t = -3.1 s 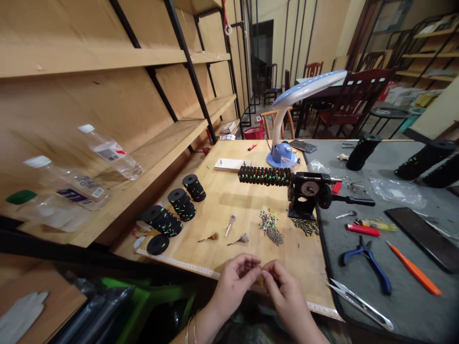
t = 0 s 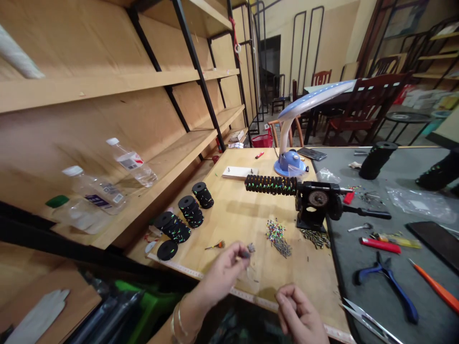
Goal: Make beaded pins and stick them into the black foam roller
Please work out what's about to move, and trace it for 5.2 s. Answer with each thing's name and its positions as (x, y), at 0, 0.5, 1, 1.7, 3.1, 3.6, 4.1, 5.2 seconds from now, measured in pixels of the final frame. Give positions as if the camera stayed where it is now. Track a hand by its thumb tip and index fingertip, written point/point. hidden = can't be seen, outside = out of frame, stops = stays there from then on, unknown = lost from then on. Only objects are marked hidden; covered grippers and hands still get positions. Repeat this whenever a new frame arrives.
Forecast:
grey bundle of wire pins with white stems: (245, 255) (257, 301) (260, 307) (255, 302) (259, 309) (258, 309) (257, 303) (258, 309)
left hand: (250, 258)/(250, 257) (266, 305)/(257, 311) (271, 311)/(266, 318) (266, 306)/(260, 315) (271, 321)/(264, 320) (268, 317)/(264, 322) (266, 316)/(266, 309) (270, 321)/(268, 326)
right hand: (280, 292)/(277, 304) (269, 302)/(269, 315) (268, 306)/(270, 320) (264, 317)/(269, 337) (274, 302)/(276, 317) stops

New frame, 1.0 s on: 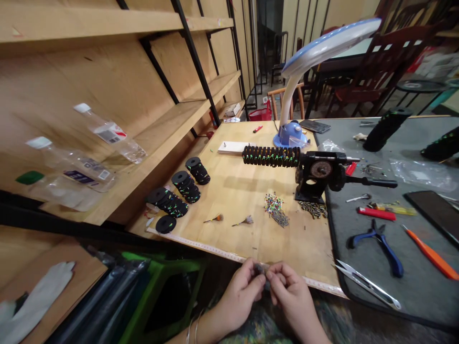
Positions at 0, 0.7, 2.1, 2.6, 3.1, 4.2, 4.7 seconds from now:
grey bundle of wire pins with white stems: (259, 270) (254, 266) (258, 272) (257, 271) (256, 266) (256, 272) (253, 255)
left hand: (270, 273)/(264, 279) (265, 270)/(259, 276) (269, 281)/(263, 280) (266, 278)/(262, 281) (264, 277)/(265, 271) (268, 281)/(266, 285) (259, 257)/(260, 262)
right hand: (267, 269)/(268, 279) (262, 279)/(267, 293) (272, 266)/(274, 277) (273, 268)/(275, 279) (274, 268)/(277, 281) (274, 267)/(276, 279) (267, 281)/(271, 292)

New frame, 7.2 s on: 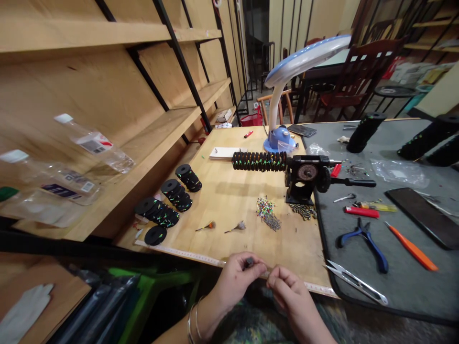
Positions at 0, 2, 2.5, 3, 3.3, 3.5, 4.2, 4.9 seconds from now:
grey bundle of wire pins with white stems: (249, 263) (227, 212) stops
orange-tipped bundle of wire pins: (209, 226) (207, 234) (247, 270) (251, 273) (250, 271) (246, 272) (245, 272) (248, 277)
left hand: (267, 265)/(266, 271) (211, 239)/(215, 235) (258, 274)/(252, 273) (264, 275)/(256, 277) (262, 275)/(257, 274) (262, 273)/(256, 278) (260, 272)/(254, 277) (255, 278)/(256, 283)
right hand: (267, 273)/(271, 287) (262, 263)/(262, 274) (256, 268)/(257, 275) (258, 267)/(259, 276) (260, 265)/(261, 275) (259, 266)/(259, 276) (260, 276)/(262, 290) (261, 273)/(262, 289)

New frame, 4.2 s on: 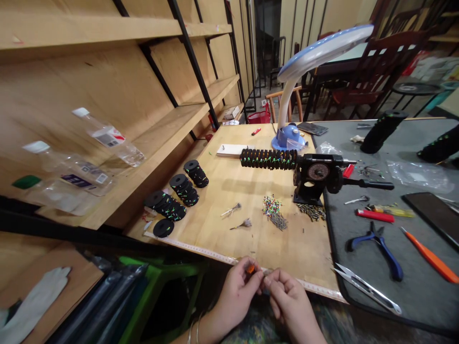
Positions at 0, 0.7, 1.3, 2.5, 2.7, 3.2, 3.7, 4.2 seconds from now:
orange-tipped bundle of wire pins: (251, 269) (254, 275) (256, 278) (246, 273) (244, 266) (225, 248) (245, 258) (249, 266)
left hand: (266, 271)/(259, 276) (260, 276)/(261, 281) (266, 281)/(264, 285) (262, 274)/(262, 274) (255, 261)/(257, 269) (239, 243)/(244, 248) (267, 264)/(260, 269) (266, 264)/(265, 273)
right hand: (266, 274)/(267, 289) (266, 272)/(267, 288) (272, 268)/(271, 279) (265, 276)/(267, 284) (259, 286)/(264, 296) (269, 277)/(274, 290) (272, 271)/(271, 281) (266, 268)/(261, 261)

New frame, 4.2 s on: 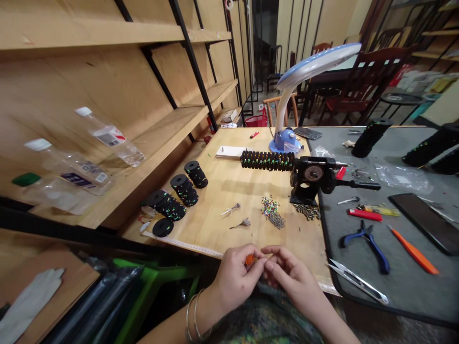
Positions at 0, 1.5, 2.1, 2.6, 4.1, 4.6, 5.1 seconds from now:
grey bundle of wire pins with white stems: (233, 208) (249, 238) (261, 272) (263, 274) (263, 281) (260, 282) (255, 270)
orange-tipped bundle of wire pins: (250, 260) (212, 212) stops
left hand: (265, 259)/(264, 268) (250, 240)/(247, 238) (270, 272)/(263, 277) (274, 278)/(267, 279) (267, 285)/(265, 291) (267, 288)/(266, 291) (262, 275)/(259, 275)
right hand: (265, 261)/(261, 256) (279, 255)/(276, 265) (269, 266)/(268, 275) (270, 270)/(270, 281) (271, 277)/(270, 285) (274, 273)/(274, 281) (266, 284)/(270, 292)

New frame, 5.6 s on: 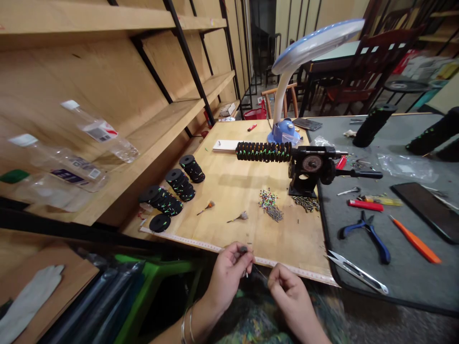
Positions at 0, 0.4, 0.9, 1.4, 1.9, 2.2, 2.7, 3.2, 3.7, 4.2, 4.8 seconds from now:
grey bundle of wire pins with white stems: (243, 253) (242, 261) (249, 268) (251, 268) (251, 270) (253, 273) (255, 275) (251, 273) (246, 261) (233, 248) (247, 260)
left hand: (252, 249)/(247, 254) (253, 261)/(248, 266) (261, 268)/(254, 276) (260, 271)/(255, 276) (259, 273)/(256, 277) (257, 278)/(257, 283) (259, 280)/(258, 286) (259, 281)/(259, 284) (253, 262)/(256, 265) (241, 240)/(244, 242) (267, 266)/(261, 274)
right hand: (270, 283)/(275, 291) (268, 272)/(271, 283) (261, 276)/(263, 286) (262, 287)/(263, 296) (261, 285)/(264, 294) (258, 278)/(266, 289) (261, 272)/(264, 280) (264, 270)/(266, 277) (259, 277)/(262, 284) (271, 286)/(275, 291) (267, 275)/(267, 285)

